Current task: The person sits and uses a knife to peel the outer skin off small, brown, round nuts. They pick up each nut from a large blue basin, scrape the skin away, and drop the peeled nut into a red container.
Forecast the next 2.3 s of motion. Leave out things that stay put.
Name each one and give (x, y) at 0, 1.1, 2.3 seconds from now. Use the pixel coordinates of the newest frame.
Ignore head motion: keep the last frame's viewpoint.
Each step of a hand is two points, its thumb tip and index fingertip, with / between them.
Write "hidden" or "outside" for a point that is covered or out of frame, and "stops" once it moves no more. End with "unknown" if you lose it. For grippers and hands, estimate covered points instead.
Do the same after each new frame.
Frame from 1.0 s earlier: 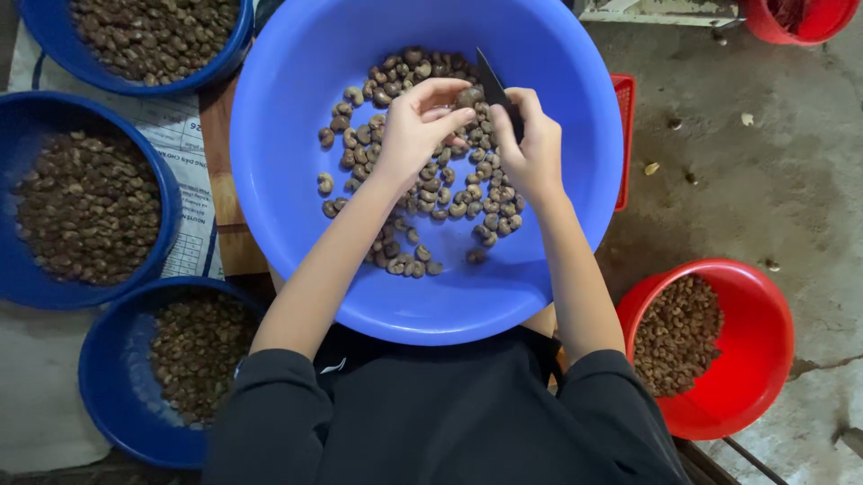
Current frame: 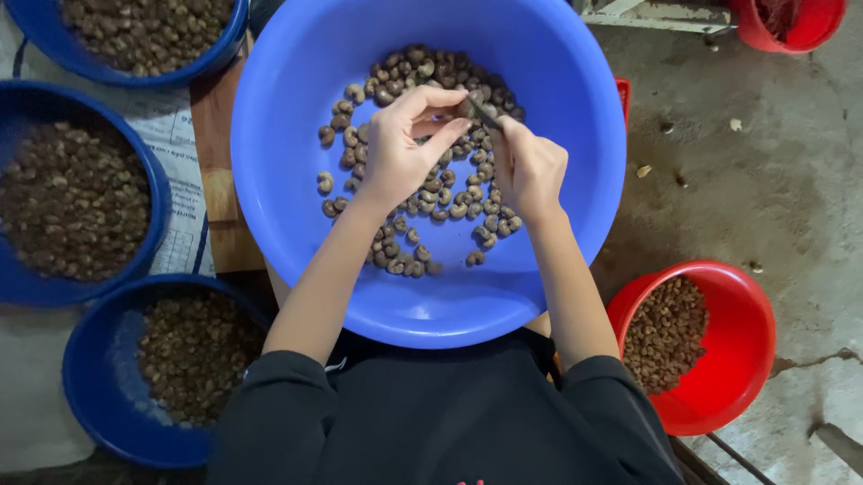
small pointed knife: (494, 121) (502, 115) (518, 102)
brown cashew nut: (465, 106) (465, 102) (490, 111)
left hand: (465, 118)/(464, 94) (468, 119)/(468, 94) (482, 126)/(491, 112)

